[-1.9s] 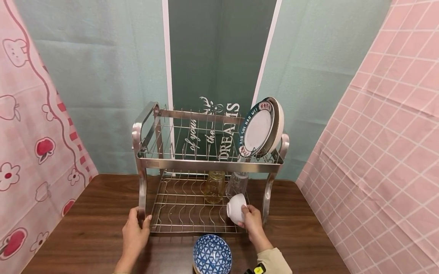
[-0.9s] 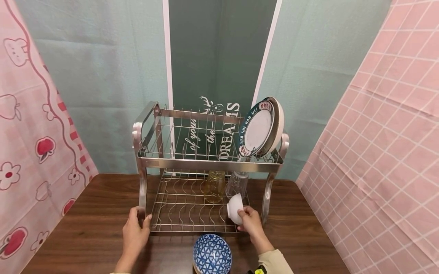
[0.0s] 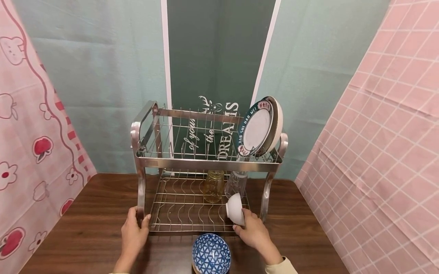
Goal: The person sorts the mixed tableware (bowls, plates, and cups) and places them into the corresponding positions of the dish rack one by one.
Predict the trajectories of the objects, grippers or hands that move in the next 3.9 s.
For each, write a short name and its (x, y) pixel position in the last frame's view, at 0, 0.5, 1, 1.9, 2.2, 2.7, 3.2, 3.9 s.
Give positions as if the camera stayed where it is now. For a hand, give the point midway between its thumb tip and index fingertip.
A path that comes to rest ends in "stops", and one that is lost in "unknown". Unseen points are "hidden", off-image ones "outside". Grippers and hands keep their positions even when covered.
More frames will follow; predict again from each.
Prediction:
right hand: (243, 221) (237, 235) (229, 247) (214, 268) outside outside outside (219, 273)

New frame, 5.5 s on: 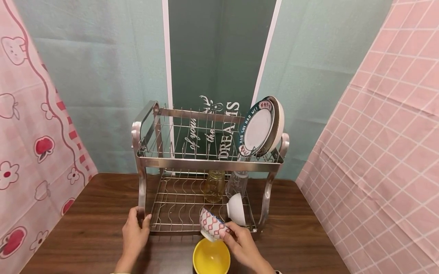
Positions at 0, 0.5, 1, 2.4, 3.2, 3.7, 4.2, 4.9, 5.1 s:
red and blue patterned bowl: (213, 225) (215, 210) (217, 205) (224, 206) stops
right hand: (225, 236) (226, 220) (226, 211) (232, 210) (233, 212) (234, 213) (235, 213) (237, 216) (237, 219)

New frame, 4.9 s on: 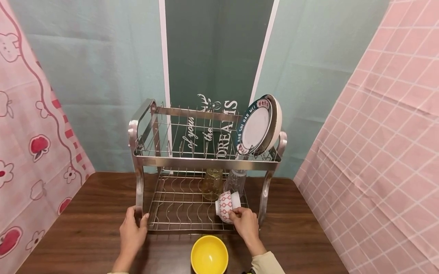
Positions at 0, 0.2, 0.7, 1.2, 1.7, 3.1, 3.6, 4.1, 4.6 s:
right hand: (235, 215) (235, 217) (236, 226) (229, 237) (219, 251) outside outside outside (212, 264)

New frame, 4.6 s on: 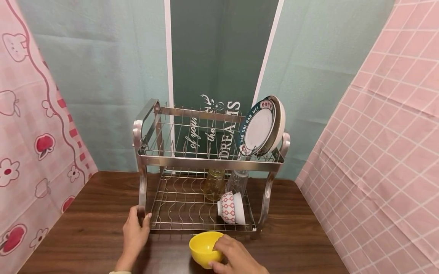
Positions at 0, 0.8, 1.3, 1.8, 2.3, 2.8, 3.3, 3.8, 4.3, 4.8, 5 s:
yellow bowl: (207, 250) (206, 236) (206, 223) (208, 213) (211, 211) (212, 210) (212, 209) (215, 211) stops
right hand: (214, 264) (214, 249) (216, 237) (217, 225) (219, 221) (220, 217) (221, 216) (225, 216) (226, 219) stops

